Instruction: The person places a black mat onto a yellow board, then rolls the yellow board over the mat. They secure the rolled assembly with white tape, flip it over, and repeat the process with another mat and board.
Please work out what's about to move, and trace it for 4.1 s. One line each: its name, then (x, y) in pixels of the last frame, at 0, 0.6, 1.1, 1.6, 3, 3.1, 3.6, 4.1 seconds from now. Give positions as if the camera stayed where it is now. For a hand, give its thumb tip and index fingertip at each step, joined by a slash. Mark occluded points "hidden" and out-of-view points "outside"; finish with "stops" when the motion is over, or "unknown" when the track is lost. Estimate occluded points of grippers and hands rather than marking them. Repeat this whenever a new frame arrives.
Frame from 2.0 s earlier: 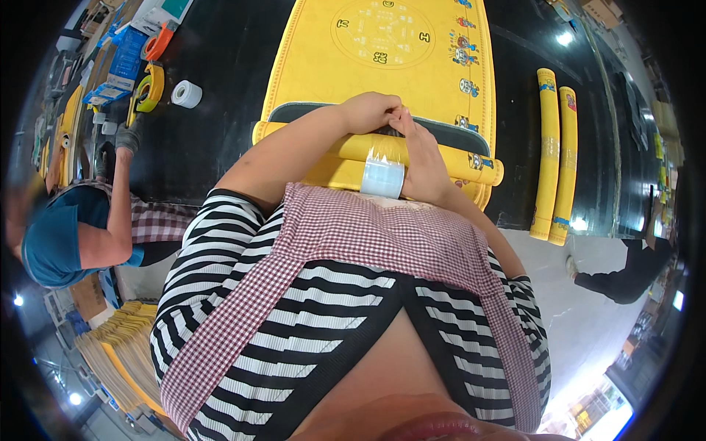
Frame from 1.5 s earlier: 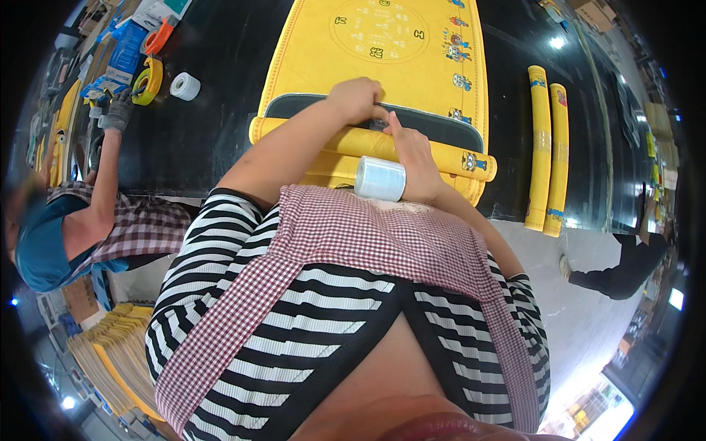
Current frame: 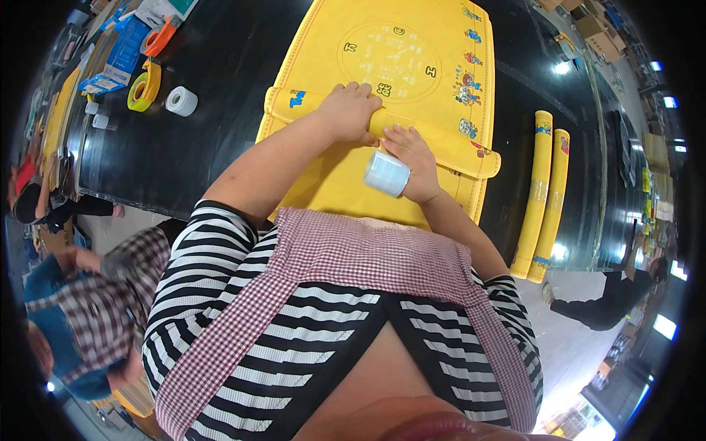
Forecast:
yellow cartoon mat with black backing: (383, 125) (388, 100) (373, 109) (384, 73) (382, 90) (380, 90) (386, 93) (535, 149)
white tape roll: (387, 174) (400, 125) (397, 115) (402, 101) (383, 131) (381, 127) (472, 195) (541, 192)
left hand: (367, 135)/(373, 106) (371, 119)/(379, 95) (364, 107)/(369, 89) (380, 80)/(380, 70) (375, 104)/(371, 86) (377, 104)/(371, 84) (373, 111)/(373, 80) (477, 182)/(497, 166)
right hand: (382, 161)/(385, 138) (394, 125)/(392, 105) (385, 123)/(391, 96) (385, 95)/(389, 80) (380, 128)/(378, 109) (378, 131)/(375, 118) (454, 182)/(449, 172) (539, 176)/(533, 161)

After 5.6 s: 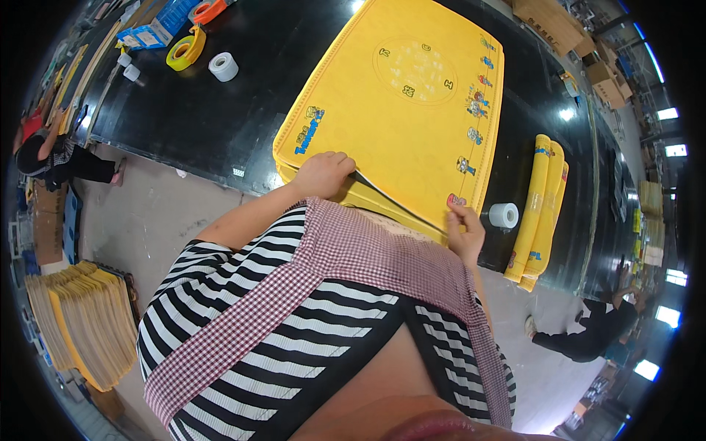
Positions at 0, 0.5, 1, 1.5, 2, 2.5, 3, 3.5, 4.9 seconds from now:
left hand: (347, 179)/(348, 171) (318, 207)/(332, 198) (266, 170)/(268, 165) (255, 158)/(257, 148) (282, 141)/(279, 126) (289, 140)/(280, 124) (290, 144)/(283, 129) (278, 140)/(276, 130) (359, 142)/(370, 150)
right hand: (451, 213)/(454, 206) (447, 131)/(469, 116) (390, 94)/(397, 81) (384, 108)/(388, 96) (384, 156)/(383, 144) (391, 218)/(388, 192) (421, 180)/(423, 159) (337, 156)/(340, 129) (387, 212)/(372, 200)

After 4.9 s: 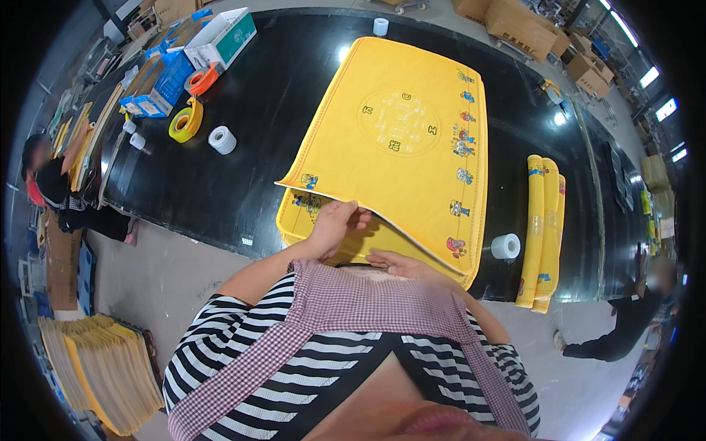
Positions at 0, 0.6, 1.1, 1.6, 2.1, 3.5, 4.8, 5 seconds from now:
yellow cartoon mat with black backing: (394, 144) (395, 144) (399, 133) (490, 75) (416, 113) (402, 140) stops
left hand: (354, 203)/(366, 210) (310, 218)/(323, 220) (310, 187)/(320, 177) unknown
right hand: (388, 266)/(374, 255) (454, 253)/(442, 251) (493, 229)/(484, 211) unknown

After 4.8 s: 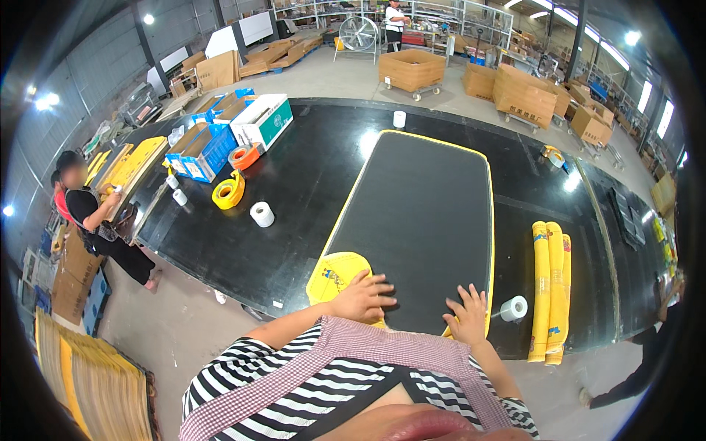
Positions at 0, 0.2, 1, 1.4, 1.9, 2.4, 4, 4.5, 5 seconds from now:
yellow cartoon mat with black backing: (419, 226) (418, 224) (421, 223) (425, 213) (420, 215) (415, 218) (418, 218) (420, 219) (410, 244)
left hand: (383, 309)/(391, 296) (377, 313)/(371, 306) (379, 292)/(376, 289) (374, 291)/(370, 288) (376, 300)/(379, 297) (375, 312)/(382, 298) (374, 316)/(381, 308) (371, 313)/(376, 307) (374, 305)/(376, 305)
right hand: (446, 316)/(453, 304) (455, 313)/(462, 315) (450, 321)/(444, 307) (429, 329)/(427, 311) (430, 325)/(428, 313) (429, 325)/(429, 311) (420, 335)/(419, 320) (422, 329)/(419, 319) (430, 319)/(424, 319)

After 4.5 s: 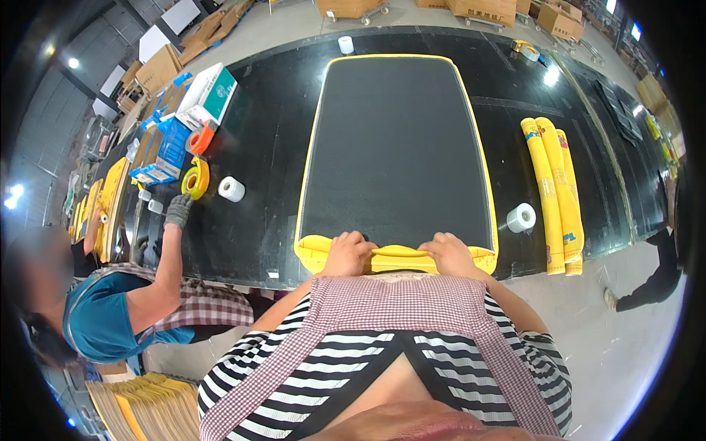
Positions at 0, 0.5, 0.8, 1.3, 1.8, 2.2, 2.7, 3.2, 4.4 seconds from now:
yellow cartoon mat with black backing: (394, 143) (391, 172) (390, 180) (390, 181) (388, 184) (386, 180) stops
left hand: (371, 256)/(375, 249) (372, 247)/(374, 246) (371, 242)/(363, 239) (373, 246)/(361, 242) (357, 260)/(363, 244) (352, 243)/(344, 240) (352, 243)/(334, 242) (346, 244)/(331, 244) (345, 250)/(343, 224)
right hand: (428, 260)/(422, 251) (434, 248)/(428, 248) (433, 248)/(431, 246) (436, 255)/(439, 245) (451, 262)/(440, 245) (457, 249)/(442, 240) (459, 244)/(457, 242) (460, 243)/(461, 242) (461, 254)/(461, 229)

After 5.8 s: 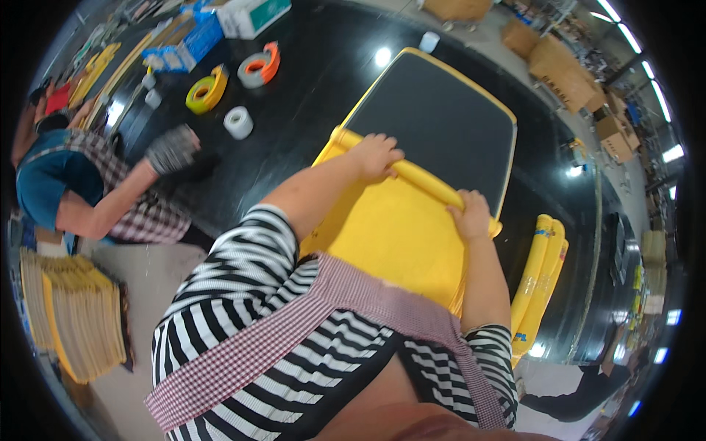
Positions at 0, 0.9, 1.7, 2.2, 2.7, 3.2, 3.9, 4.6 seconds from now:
yellow cartoon mat with black backing: (422, 149) (407, 207) (409, 207) (405, 211) (396, 205) (396, 202) (399, 198) (400, 197)
left hand: (393, 177)/(398, 160) (297, 223)/(295, 208) (307, 225)/(298, 209) (322, 199)/(309, 192) (315, 197)/(305, 195) (316, 198)/(307, 195) (333, 234)/(343, 221) (359, 256)/(376, 233)
right hand: (449, 209)/(459, 194) (447, 301)/(458, 291) (421, 301)/(434, 283) (436, 281)/(442, 270) (435, 276)/(440, 267) (435, 276)/(441, 266) (437, 277)/(441, 266) (441, 270)/(443, 262)

